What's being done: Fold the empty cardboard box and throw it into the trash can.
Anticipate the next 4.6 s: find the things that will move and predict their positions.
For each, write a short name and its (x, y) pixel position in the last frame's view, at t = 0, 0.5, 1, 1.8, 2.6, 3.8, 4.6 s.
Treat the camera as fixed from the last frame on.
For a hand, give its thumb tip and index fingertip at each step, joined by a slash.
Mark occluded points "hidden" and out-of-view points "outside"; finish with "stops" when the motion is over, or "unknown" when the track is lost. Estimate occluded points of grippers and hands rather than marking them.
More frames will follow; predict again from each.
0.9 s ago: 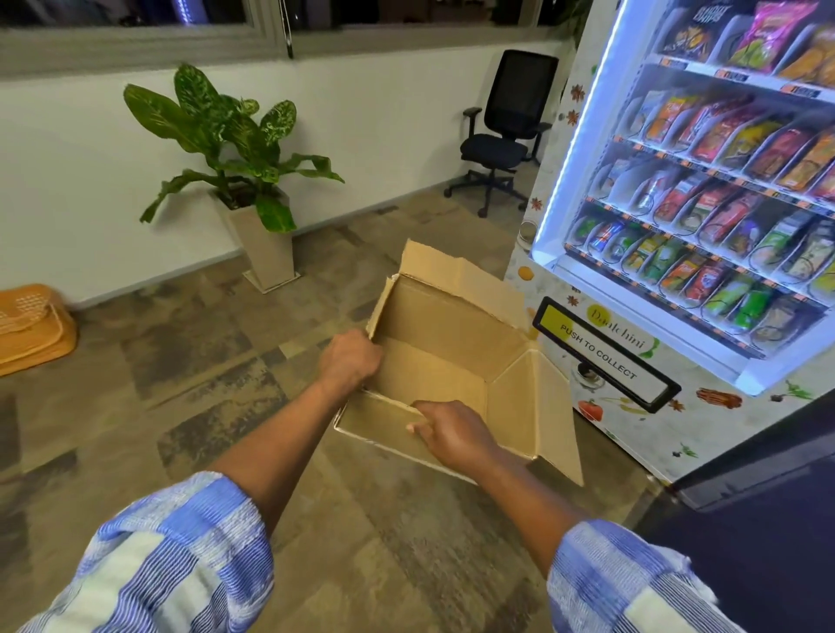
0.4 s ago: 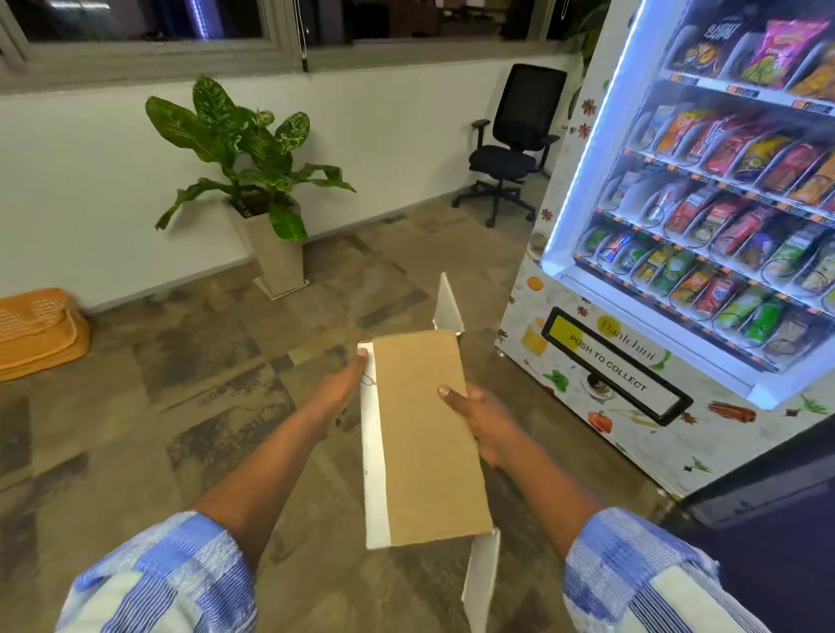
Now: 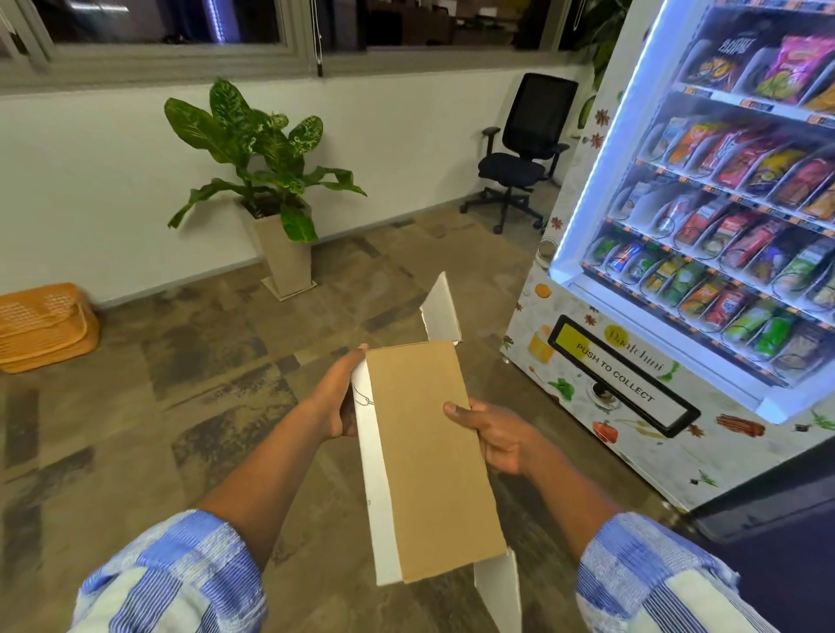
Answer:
white and brown cardboard box: (428, 457) (438, 445) (389, 408) (386, 374) (458, 388) outside hidden
left hand: (372, 348)/(385, 376) (369, 372)/(376, 376) (370, 353)/(363, 365) (428, 413)/(427, 403) (420, 410)/(426, 396) outside unknown
right hand: (445, 412)/(434, 408) (452, 411)/(446, 413) (458, 354)/(463, 373) (443, 358)/(433, 365) (464, 377)/(456, 378) unknown

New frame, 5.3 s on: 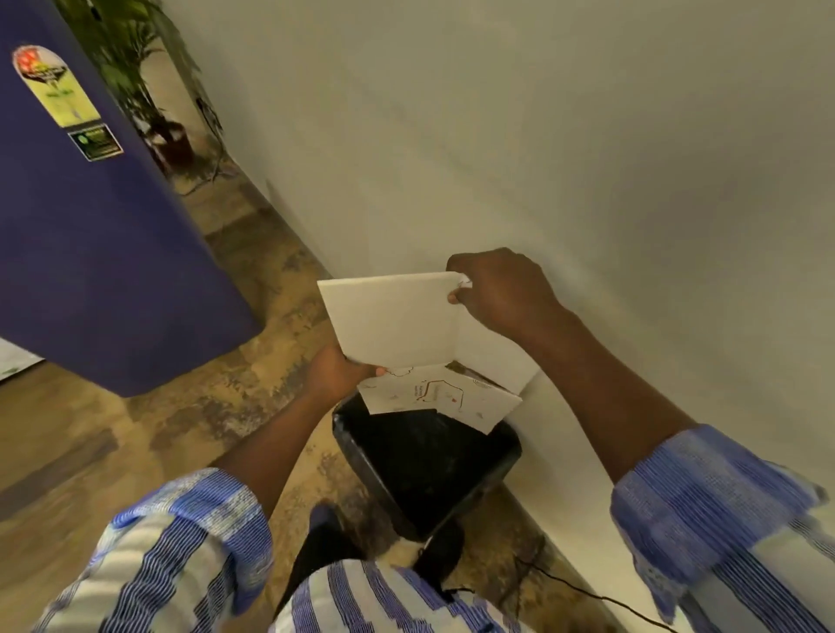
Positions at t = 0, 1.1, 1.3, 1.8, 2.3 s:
white and brown cardboard box: (428, 350) (414, 398) (410, 399) (405, 407) (399, 419)
left hand: (383, 370)/(368, 338) (380, 393)/(374, 381) (379, 393)/(373, 380) (382, 396)/(376, 387) (378, 416)/(372, 406)
right hand: (451, 291)/(448, 276) (439, 378)/(437, 377) (439, 380)/(434, 379) (431, 397)/(428, 392) (424, 425)/(427, 414)

